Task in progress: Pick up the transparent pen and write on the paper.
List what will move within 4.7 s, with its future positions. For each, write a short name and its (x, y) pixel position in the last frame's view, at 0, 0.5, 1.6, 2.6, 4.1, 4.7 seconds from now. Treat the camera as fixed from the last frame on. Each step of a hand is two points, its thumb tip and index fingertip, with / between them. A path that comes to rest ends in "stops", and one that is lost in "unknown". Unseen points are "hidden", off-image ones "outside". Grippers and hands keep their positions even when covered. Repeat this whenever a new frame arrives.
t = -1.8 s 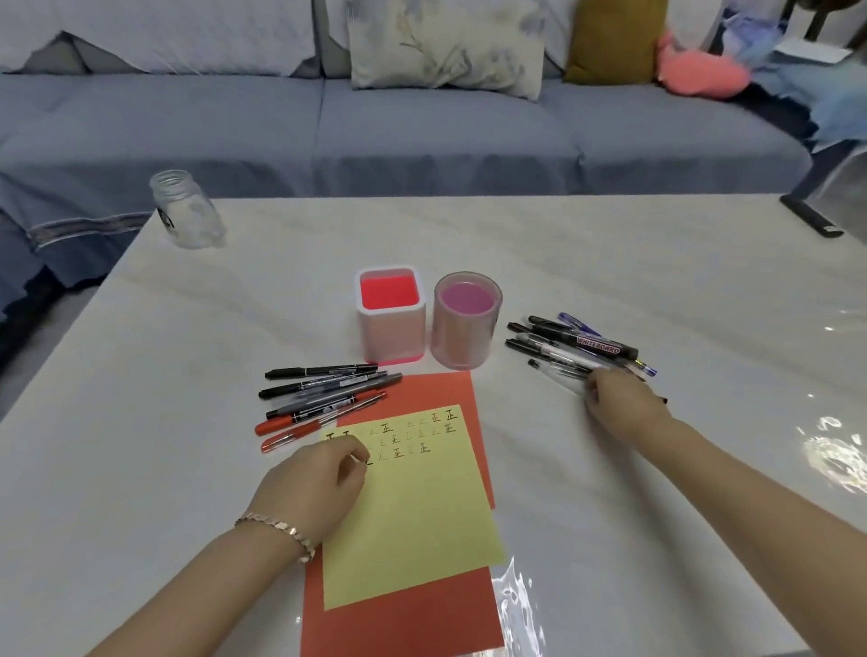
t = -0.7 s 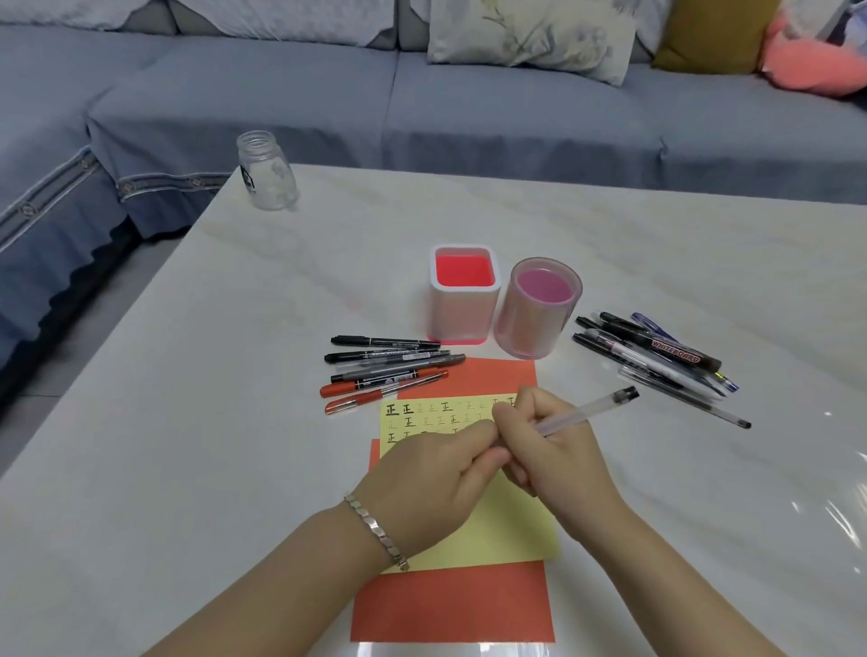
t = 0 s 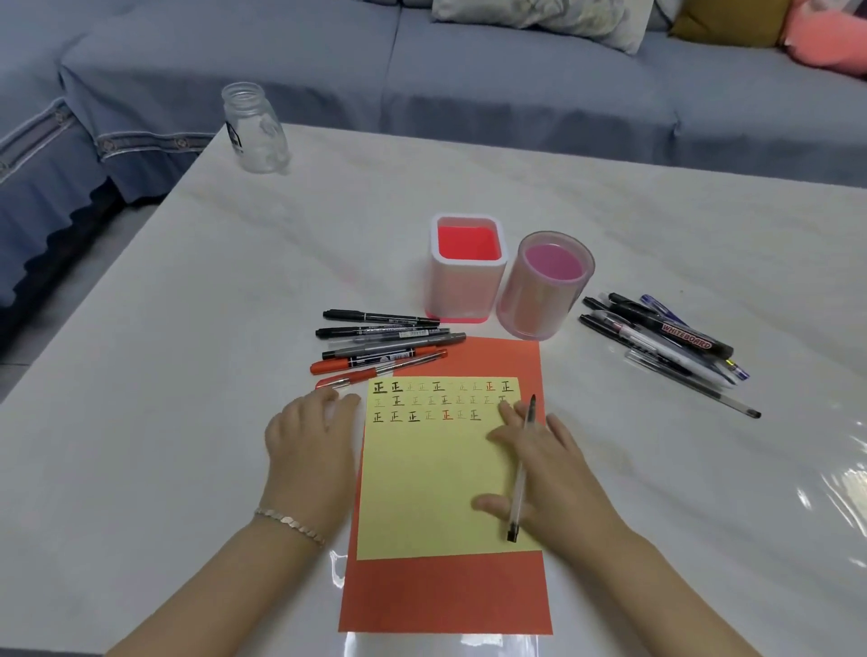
transparent pen with black end: (522, 470) (612, 408) (553, 400) (556, 398) (582, 403) (554, 398)
left hand: (338, 447)/(353, 408) (468, 474)/(479, 436) stops
right hand: (464, 502)/(478, 427) (604, 360)/(551, 365) (502, 377)/(506, 416) (507, 383)/(515, 417) (516, 378)/(535, 413) (503, 388)/(518, 415)

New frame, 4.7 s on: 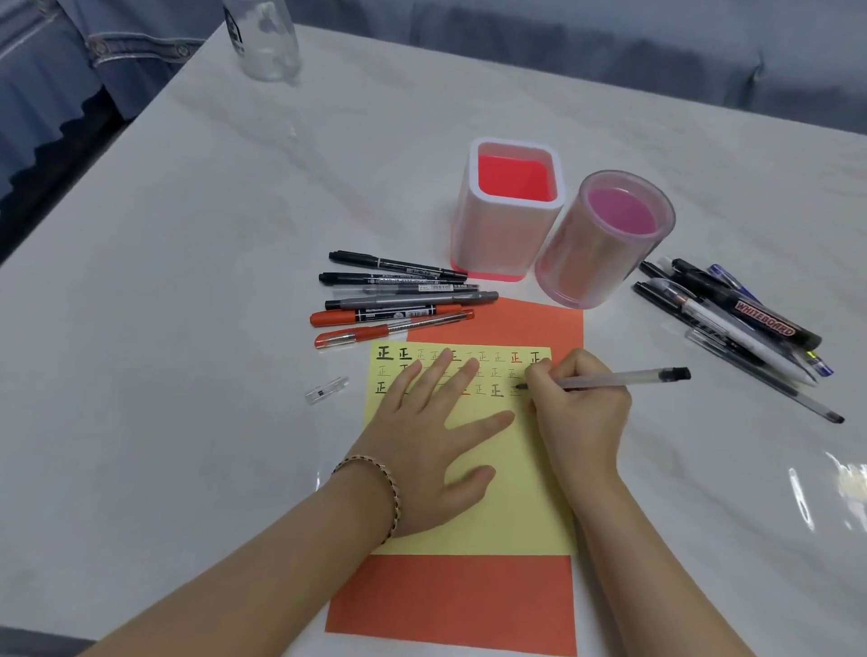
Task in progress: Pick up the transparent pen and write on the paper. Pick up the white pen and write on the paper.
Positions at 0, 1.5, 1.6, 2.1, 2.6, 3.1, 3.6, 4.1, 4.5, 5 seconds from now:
transparent pen with black end: (603, 381) (702, 455) (727, 461) (718, 451) (758, 432) (494, 335) (415, 328) (408, 321) stops
white click pen: (740, 333) (740, 333) (740, 333) (740, 333) (740, 333) (716, 318) (728, 320) (688, 386) (693, 359) (655, 382)
clear pen cap: (327, 390) (486, 414) (503, 417) (580, 448) (652, 418) (433, 350) (384, 326) (344, 306) stops
left hand: (486, 462)/(505, 415) (480, 425)/(485, 423) (495, 422)/(499, 427) (581, 458)/(609, 449) (658, 420)/(648, 415) (438, 338)/(446, 339) (395, 339)/(400, 304) (509, 447)/(510, 407) (506, 451)/(515, 421) (516, 465)/(530, 420)
right hand: (538, 362)/(556, 396) (728, 373)/(585, 420) (762, 391)/(596, 419) (688, 379)/(614, 440) (725, 370)/(674, 427) (733, 340)/(729, 315) (705, 332)/(706, 336) (715, 277)/(727, 370) (747, 295)/(623, 330) (564, 331)/(573, 354)

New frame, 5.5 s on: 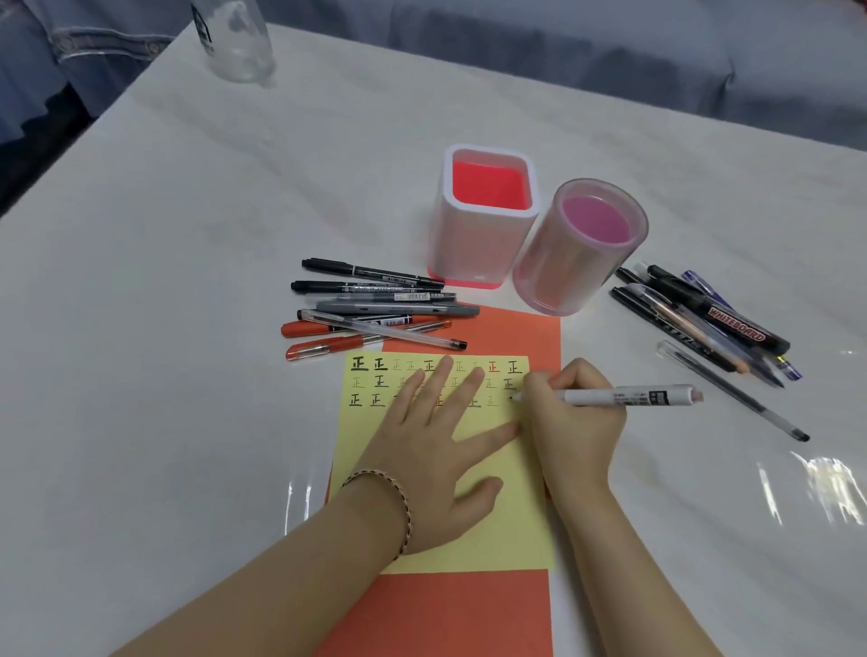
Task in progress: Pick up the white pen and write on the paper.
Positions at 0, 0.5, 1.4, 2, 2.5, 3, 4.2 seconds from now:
white click pen: (608, 397) (602, 395) (609, 397) (603, 396) (670, 409) (700, 438) (407, 295)
left hand: (492, 474)/(512, 423) (493, 474)/(513, 422) (494, 474)/(513, 422) (494, 475)/(513, 424) (501, 473)/(526, 412) (494, 474)/(509, 429) (377, 293)/(383, 296)
right hand: (535, 374)/(557, 404) (534, 371)/(551, 402) (536, 376)/(553, 405) (533, 383)/(548, 408) (592, 347)/(589, 370) (738, 343)/(707, 446) (699, 382)/(686, 364)

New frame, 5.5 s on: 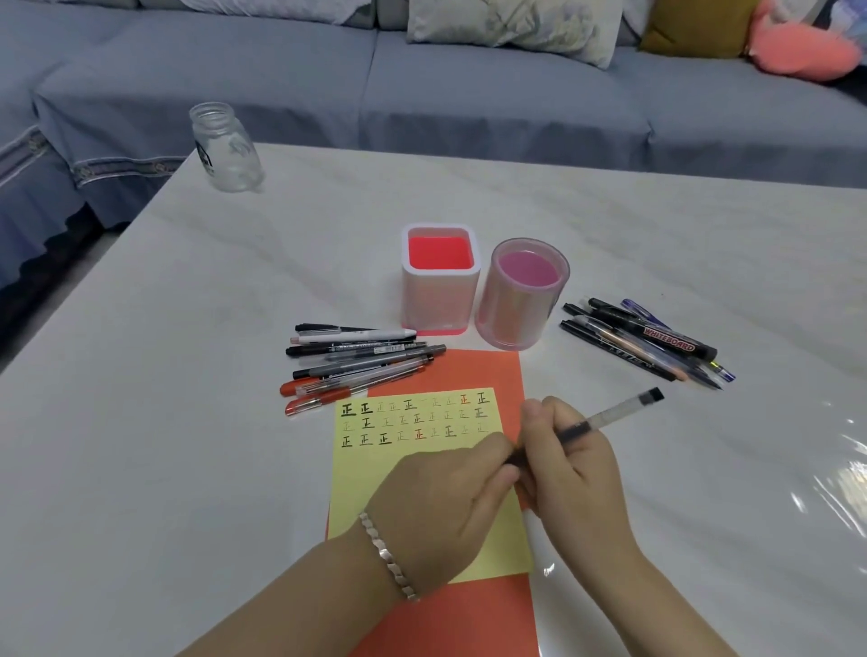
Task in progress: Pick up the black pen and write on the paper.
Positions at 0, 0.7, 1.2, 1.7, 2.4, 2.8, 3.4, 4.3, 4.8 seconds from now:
black gel pen with clear barrel: (585, 428) (615, 434) (572, 403) (565, 407) (567, 407) (568, 407) (564, 407) (585, 411) (582, 432)
frosted clear pen cap: hidden (319, 428) (319, 428) (319, 428) (319, 428) (319, 428) (319, 428) (319, 428) (349, 426)
left hand: (518, 469)/(514, 468) (402, 456)/(418, 433) (481, 491)/(492, 454) (482, 490)/(495, 449) (482, 490)/(495, 448) (481, 490)/(495, 448) (482, 490)/(495, 448) (483, 485)/(496, 447) (334, 422)/(334, 424)
right hand: (523, 400)/(544, 458) (573, 399)/(542, 407) (523, 384)/(529, 424) (513, 392)/(518, 426) (516, 391)/(519, 421) (514, 399)/(520, 427) (510, 395)/(515, 425) (529, 383)/(530, 423) (503, 412)/(529, 442)

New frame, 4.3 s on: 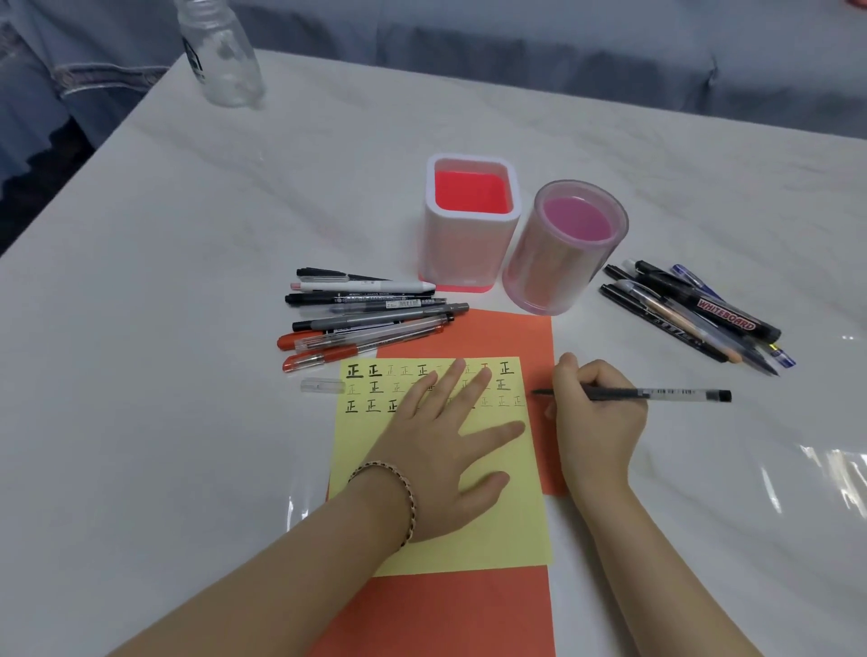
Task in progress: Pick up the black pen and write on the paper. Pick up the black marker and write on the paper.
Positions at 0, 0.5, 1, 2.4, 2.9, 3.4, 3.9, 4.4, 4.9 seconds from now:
black gel pen with clear barrel: (633, 394) (631, 420) (605, 420) (517, 302) (378, 318) hidden hidden hidden hidden
slim black marker: (664, 324) (664, 324) (664, 324) (665, 320) (634, 341) (523, 323) (571, 423) (515, 487) (591, 470)
yellow paper sheet: (438, 463) (438, 463) (438, 463) (438, 463) (438, 463) (438, 463) (438, 463) (455, 458) (523, 453)
frosted clear pen cap: (322, 386) (356, 389) (401, 393) hidden hidden hidden hidden hidden hidden
black marker cap: hidden hidden hidden hidden hidden hidden (457, 437) (352, 408) (351, 380)
left hand: (504, 466)/(519, 423) (338, 384)/(338, 385) (414, 396)/(428, 393) (460, 315)/(472, 328) (351, 322)/(362, 310) (469, 350)/(485, 343) (499, 440)/(510, 426) (365, 401)/(367, 403) (435, 455)/(426, 399)
right hand: (565, 355)/(563, 401) (535, 388)/(564, 425) (616, 358)/(511, 399) (649, 336)/(629, 299) (624, 332)/(617, 319) (525, 353)/(559, 363) (504, 397)/(477, 395) (456, 550)/(464, 450) (535, 530)/(526, 436)

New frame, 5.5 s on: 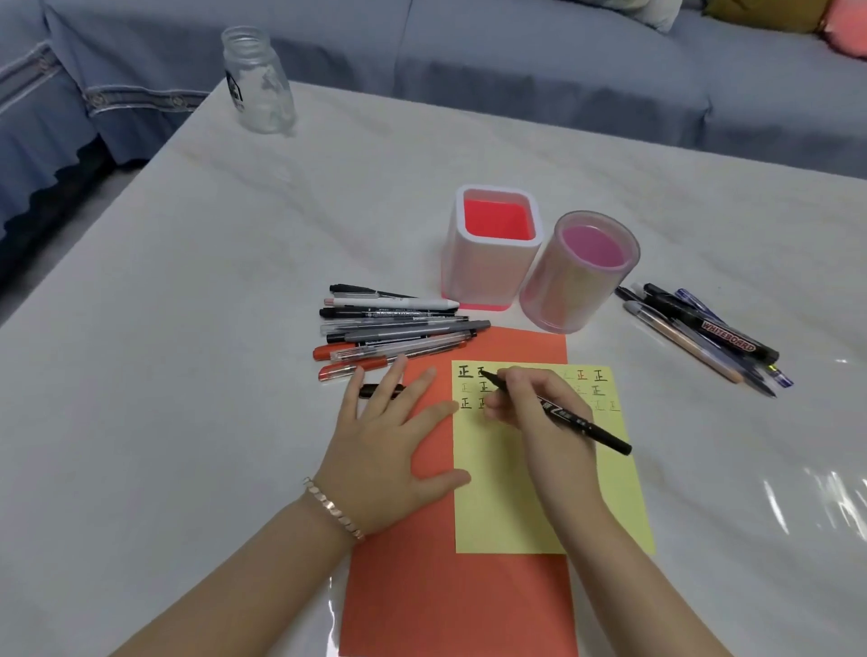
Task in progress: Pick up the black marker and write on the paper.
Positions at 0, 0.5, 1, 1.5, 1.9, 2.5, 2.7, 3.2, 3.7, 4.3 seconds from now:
slim black marker: (558, 413) (554, 403) (544, 410) (543, 409) (543, 409) (547, 411) (542, 409) (548, 408) (618, 427) (633, 424)
black marker cap: (382, 392) (382, 392) (382, 392) (382, 392) (382, 392) (382, 392) (382, 392) (382, 392) (395, 394) (414, 398)
left hand: (472, 470)/(456, 409) (474, 478)/(457, 408) (475, 478)/(460, 406) (475, 477)/(460, 404) (475, 478)/(461, 405) (475, 476)/(460, 404) (475, 476)/(460, 404) (474, 476)/(460, 404) (388, 406)/(400, 374) (439, 390)/(454, 369)
right hand: (507, 368)/(491, 382) (495, 366)/(509, 419) (490, 388)/(500, 424) (491, 387)/(500, 424) (490, 391)/(499, 426) (493, 392)/(506, 427) (487, 390)/(500, 426) (495, 394)/(506, 427) (559, 384)/(561, 429) (637, 367)/(585, 407)

